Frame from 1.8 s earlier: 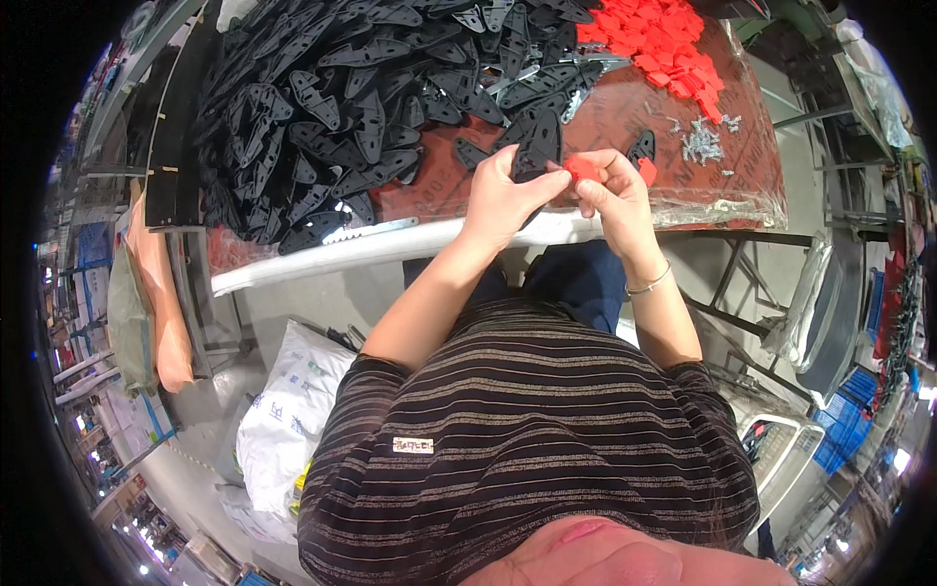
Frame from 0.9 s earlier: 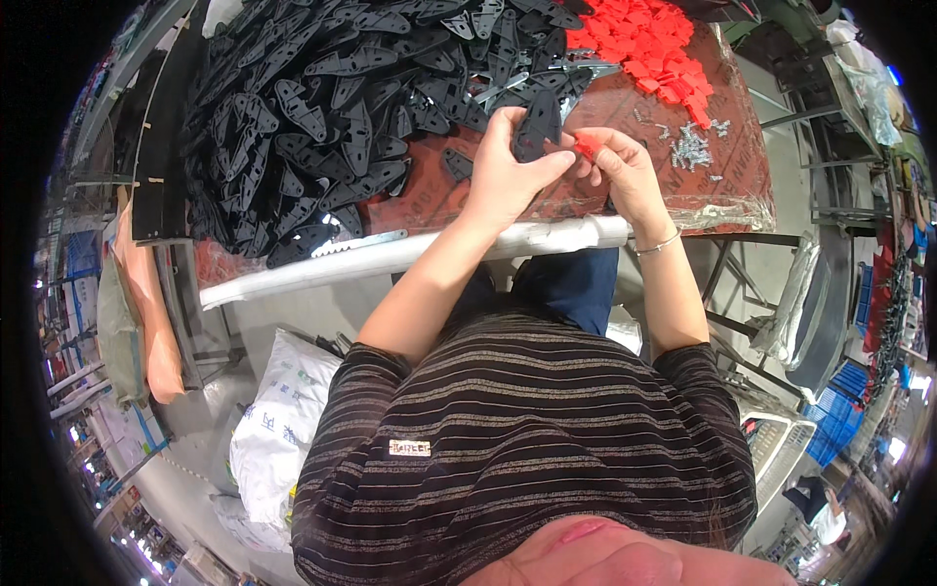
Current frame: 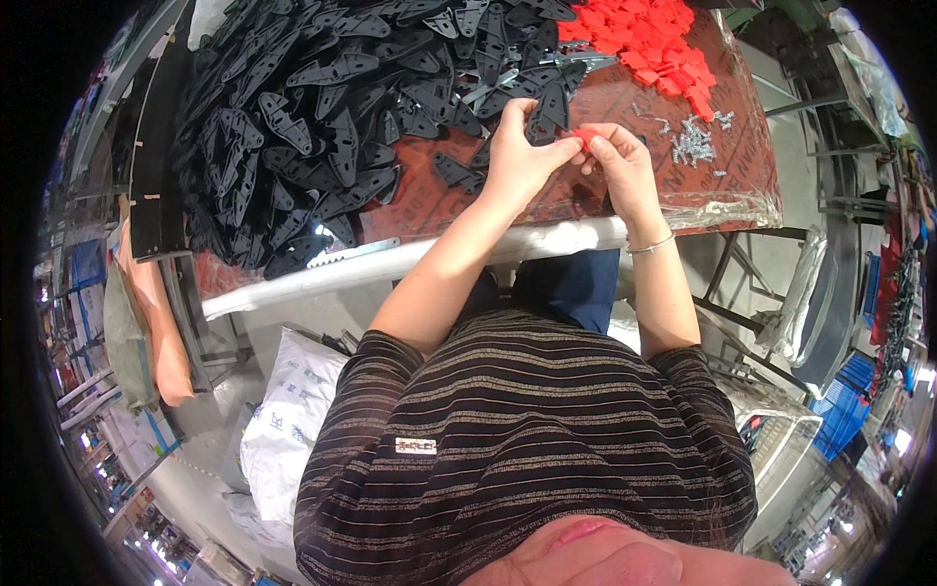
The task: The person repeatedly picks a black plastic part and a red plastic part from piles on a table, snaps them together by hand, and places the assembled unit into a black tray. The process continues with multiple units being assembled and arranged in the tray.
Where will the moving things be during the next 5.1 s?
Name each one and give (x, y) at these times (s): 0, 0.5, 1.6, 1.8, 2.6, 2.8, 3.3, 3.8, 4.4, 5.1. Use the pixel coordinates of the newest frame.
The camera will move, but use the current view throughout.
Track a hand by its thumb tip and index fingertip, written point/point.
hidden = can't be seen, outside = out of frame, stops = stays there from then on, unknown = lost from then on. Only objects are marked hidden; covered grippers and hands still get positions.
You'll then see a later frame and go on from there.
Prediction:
black plastic plate: (548, 117) (548, 117) (563, 122) (542, 116) (529, 116) (537, 126) (539, 147) (561, 171) (578, 192) (567, 190)
red plastic clip: (584, 138) (592, 135) (604, 139) (580, 145) (606, 137) (596, 134) (571, 157) (583, 196) (594, 206) (582, 212)
small metal pin: hidden hidden hidden hidden (550, 116) (553, 121) (550, 147) hidden hidden hidden
left hand: (575, 143)/(543, 111) (576, 135)/(542, 114) (583, 148)/(545, 112) (560, 145)/(522, 107) (553, 119)/(531, 103) (540, 112)/(536, 103) (542, 151)/(546, 124) (572, 178)/(569, 153) (589, 215)/(577, 166) (559, 183)/(563, 169)
right hand: (590, 139)/(581, 129) (592, 142)/(583, 126) (603, 146)/(594, 133) (576, 155)/(575, 141) (606, 145)/(598, 125) (586, 149)/(596, 118) (564, 172)/(579, 133) (592, 169)/(597, 118) (606, 175)/(597, 135) (578, 206)/(585, 213)

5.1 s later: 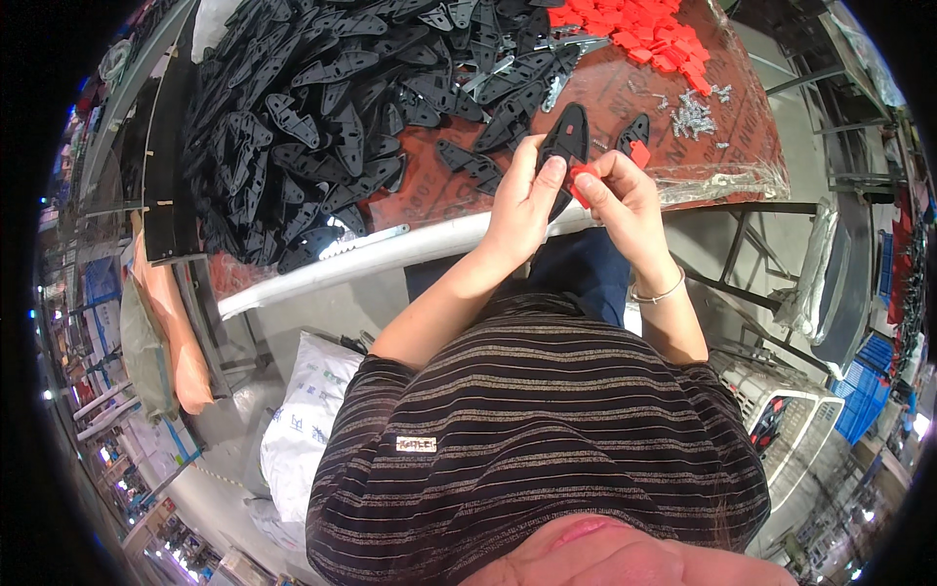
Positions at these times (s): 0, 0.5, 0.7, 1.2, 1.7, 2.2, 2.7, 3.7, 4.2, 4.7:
black plastic plate: (564, 157) (560, 159) (581, 178) (598, 181) (622, 205) (627, 148) (632, 135) stops
red plastic clip: (583, 182) (586, 183) (604, 207) (595, 202) (637, 212) (639, 152) stops
black plastic plate: (512, 116) (512, 116) (512, 116) (512, 116) (512, 116) (512, 116) (512, 116) (529, 137) (525, 129) (503, 130)
small metal pin: hidden hidden hidden (596, 141) (596, 141) (575, 160) (553, 179) (540, 145) (541, 123) (519, 122)
left hand: (559, 157)/(562, 145) (572, 180)/(574, 161) (586, 194)/(586, 168) (596, 219)/(584, 161) (602, 216)/(593, 193) (583, 181)/(572, 175) (554, 186)/(552, 174) (526, 135)/(535, 140) (518, 124)/(532, 126) (502, 126)/(512, 122)
right hand: (580, 179)/(587, 186) (588, 170)/(588, 160) (622, 143)/(587, 109) (617, 153)/(603, 149) (642, 163)/(644, 146) (645, 115)/(658, 102) (564, 176)/(565, 177) (555, 144)/(556, 140) (564, 109)/(561, 104) (638, 51)/(644, 41)

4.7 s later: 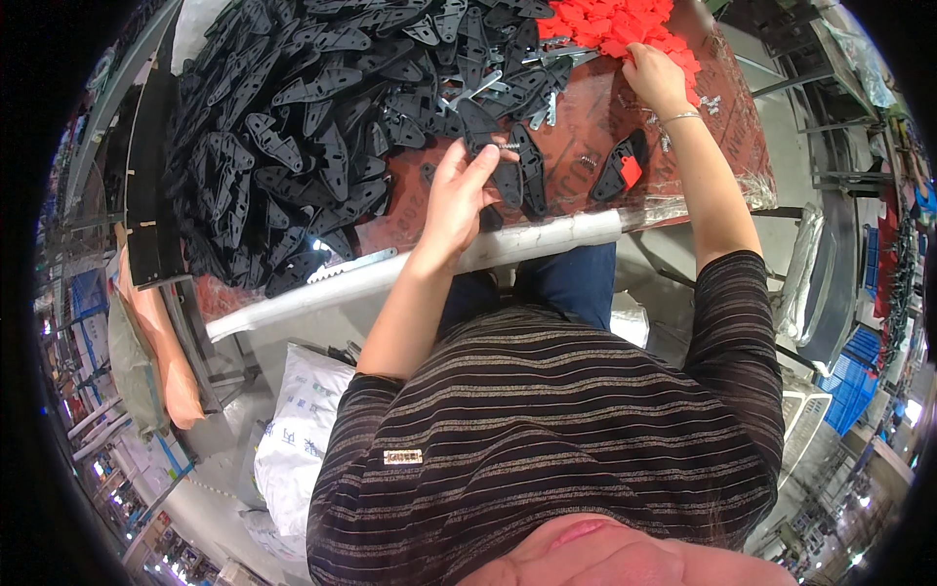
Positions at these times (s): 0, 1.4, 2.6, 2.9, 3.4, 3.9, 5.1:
black plastic plate: (490, 151) (537, 187) (614, 161) stops
red plastic clip: hidden (569, 198) (631, 160) stops
small metal pin: (586, 158) hidden hidden (571, 149) (495, 177) (475, 190) (485, 254)
left hand: (490, 147)/(499, 142) (550, 191)/(546, 163) (578, 165)/(583, 150) (565, 154)/(560, 149) (492, 185)/(484, 181) (469, 200)/(460, 195) (490, 257)/(493, 250)
right hand: (626, 61)/(632, 51) (562, 148)/(548, 103) (635, 123)/(647, 110) (720, 238)/(747, 226) (668, 528)/(677, 529) (672, 534)/(683, 529) (502, 268)/(490, 255)

